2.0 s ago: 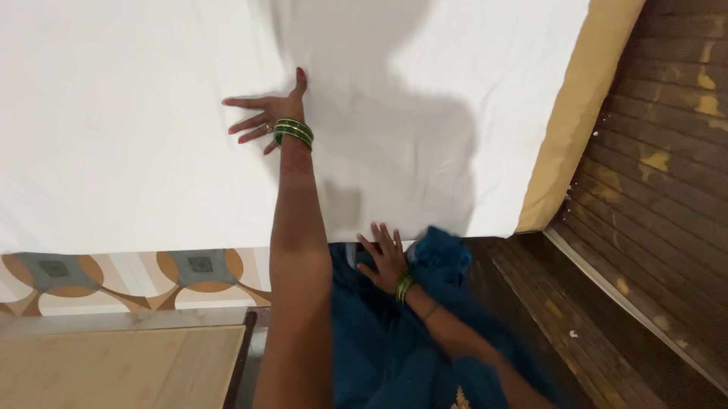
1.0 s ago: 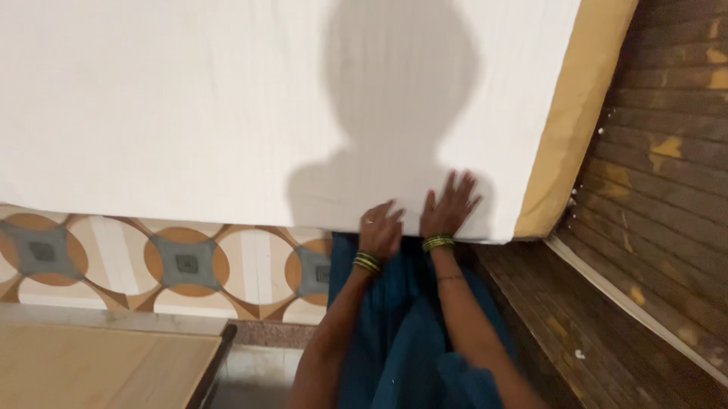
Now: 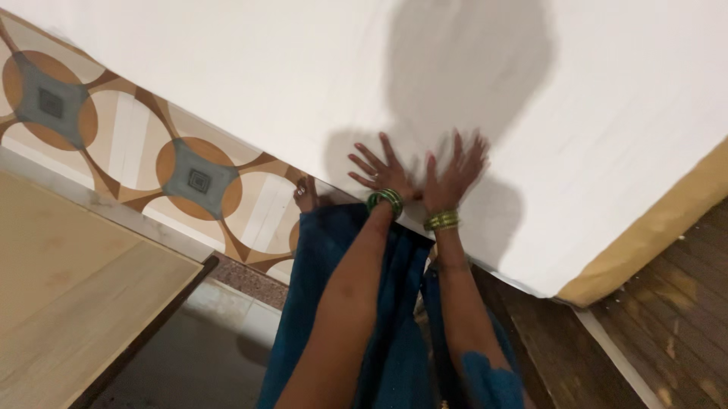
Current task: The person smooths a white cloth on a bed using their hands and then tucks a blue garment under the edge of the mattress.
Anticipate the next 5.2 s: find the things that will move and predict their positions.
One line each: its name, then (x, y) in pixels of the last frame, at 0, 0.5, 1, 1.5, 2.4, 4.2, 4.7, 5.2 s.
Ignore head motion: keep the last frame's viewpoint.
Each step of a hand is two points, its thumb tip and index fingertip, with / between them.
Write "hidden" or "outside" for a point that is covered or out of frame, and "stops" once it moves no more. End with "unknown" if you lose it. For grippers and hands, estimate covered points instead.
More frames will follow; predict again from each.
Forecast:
white bed sheet: (364, 97) (362, 95) (388, 80) (420, 68) (381, 37) (267, 73) (286, 89) (316, 87)
left hand: (430, 177)/(375, 134) (454, 226)/(418, 182) (365, 169)/(354, 154) (384, 49)/(352, 18) (294, 78)/(253, 77) (343, 35)/outside (226, 25)/(186, 1) (210, 63)/(171, 42)
right hand: (429, 156)/(457, 135) (296, 109)/(296, 69) (414, 85)/(438, 53) (443, 127)/(463, 99) (427, 146)/(445, 124) (335, 7)/outside (384, 26)/outside (330, 57)/(346, 36)

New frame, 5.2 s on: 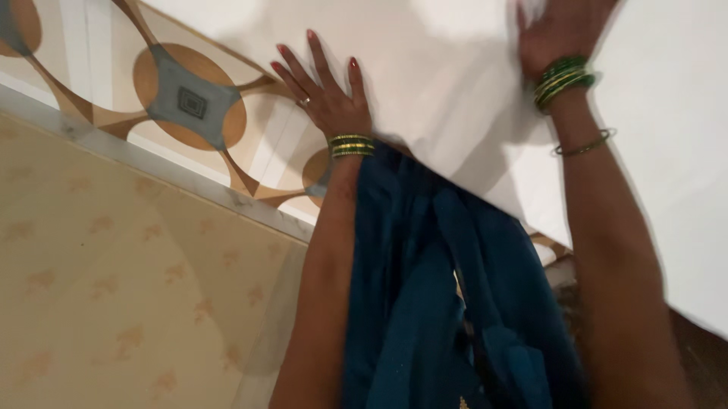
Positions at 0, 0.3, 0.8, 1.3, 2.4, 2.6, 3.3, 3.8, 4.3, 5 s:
white bed sheet: (495, 91) (536, 103) (496, 94) (491, 106) (419, 51) (404, 42) (452, 18) (459, 3) outside outside
left hand: (354, 58)/(310, 34) (355, 58)/(318, 31) (416, 139)/(412, 124) (416, 125)/(406, 110) (416, 130)/(404, 113) (394, 127)/(384, 111) (412, 135)/(409, 114) (474, 164)/(482, 140) (438, 145)/(436, 129) (518, 199)/(536, 180)
right hand: (497, 34)/(525, 3) (385, 162)/(374, 134) (455, 174)/(477, 154) (446, 175)/(475, 151) (424, 165)/(452, 139) (398, 154)/(416, 128) (406, 149)/(420, 129) (481, 163)/(502, 150) (467, 160)/(478, 141) (542, 188)/(568, 184)

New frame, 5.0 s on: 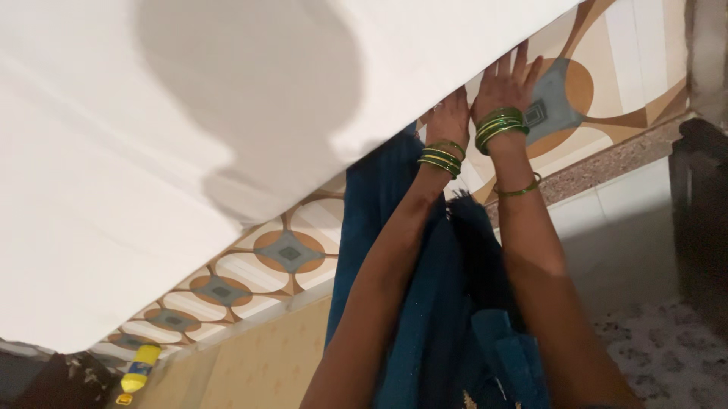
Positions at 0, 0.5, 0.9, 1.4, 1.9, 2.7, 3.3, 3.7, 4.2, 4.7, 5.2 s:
white bed sheet: (210, 119) (225, 97) (271, 83) (309, 89) (310, 96) (351, 95) (373, 96) (357, 101) (370, 104) (371, 105) (376, 109)
left hand: (464, 113)/(457, 85) (470, 112)/(466, 98) (462, 121)/(454, 104) (511, 100)/(515, 78) (503, 104)/(500, 97) (606, 69)/(612, 22) (599, 72)/(606, 33) (635, 82)/(615, 43) (665, 24)/outside (610, 61)/(676, 5) (628, 52)/(664, 11)
right hand: (478, 79)/(502, 41) (471, 96)/(491, 69) (469, 103)/(485, 77) (578, 50)/(611, 7) (572, 48)/(590, 28) (676, 9)/outside (718, 35)/outside outside outside outside outside

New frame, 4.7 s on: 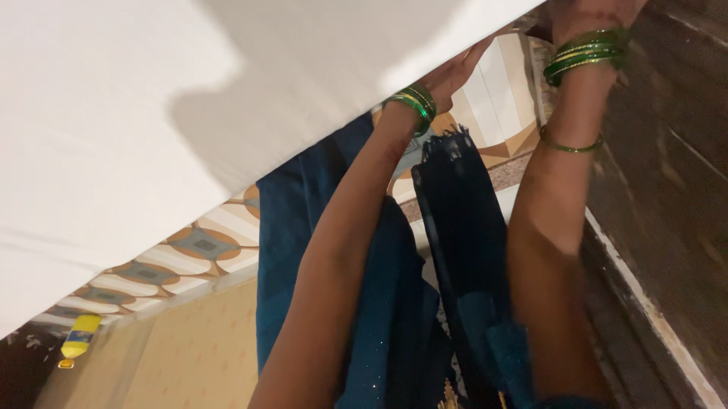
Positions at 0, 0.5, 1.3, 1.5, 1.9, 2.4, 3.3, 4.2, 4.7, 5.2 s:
white bed sheet: (182, 114) (187, 119) (185, 140) (186, 137) (201, 137) (214, 135) (247, 134) (306, 101) (270, 121) (270, 127)
left hand: (434, 81)/(485, 30) (452, 72)/(476, 35) (410, 100)/(407, 92) (399, 115)/(394, 93) (361, 129)/(361, 110) (331, 140)/(326, 123) (284, 177)/(269, 161) (306, 164)/(306, 160) (301, 173)/(287, 158) (324, 161)/(323, 157)
right hand: (577, 11)/outside (537, 21)/outside (427, 78)/(427, 43) (437, 85)/(431, 47) (389, 112)/(381, 87) (368, 122)/(375, 85) (302, 176)/(299, 147) (313, 168)/(314, 147) (310, 170)/(310, 142) (327, 160)/(331, 139)

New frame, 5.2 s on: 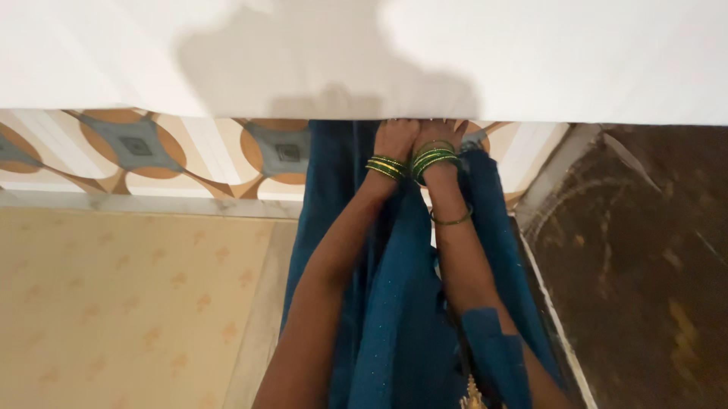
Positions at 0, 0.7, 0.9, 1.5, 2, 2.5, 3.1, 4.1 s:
white bed sheet: (370, 59) (345, 30) (337, 21) outside outside outside outside outside
left hand: (411, 126)/(410, 121) (446, 126)/(449, 104) (446, 128)/(447, 111) (434, 108)/(433, 85) (479, 138)/(495, 92) (459, 116)/(473, 91) (435, 126)/(462, 92) (507, 98)/(524, 61)
right hand: (415, 126)/(424, 108) (451, 126)/(476, 101) (453, 123)/(474, 100) (439, 109)/(446, 95) (503, 92)/(526, 68) (480, 103)/(500, 77) (528, 101)/(546, 73) (499, 57)/(521, 25)

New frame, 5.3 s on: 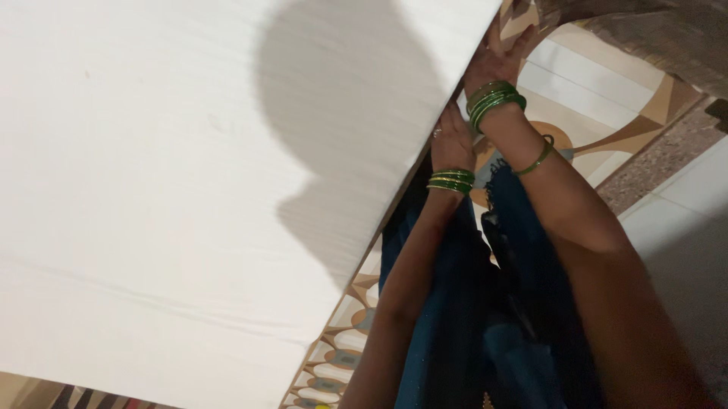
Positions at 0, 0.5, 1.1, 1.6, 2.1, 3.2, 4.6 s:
white bed sheet: (205, 182) (207, 172) (207, 163) (202, 136) (212, 128) (230, 157) (236, 178)
left hand: (468, 130)/(446, 92) (456, 124)/(445, 86) (459, 136)/(450, 106) (484, 141)/(470, 102) (479, 119)/(477, 79) (509, 120)/(510, 84) (493, 162)/(466, 138)
right hand: (467, 61)/(465, 30) (516, 29)/(523, 4) (522, 19)/(524, 15) (482, 82)/(486, 12) (518, 70)/(518, 18) (532, 95)/(530, 51) (468, 125)/(477, 73)

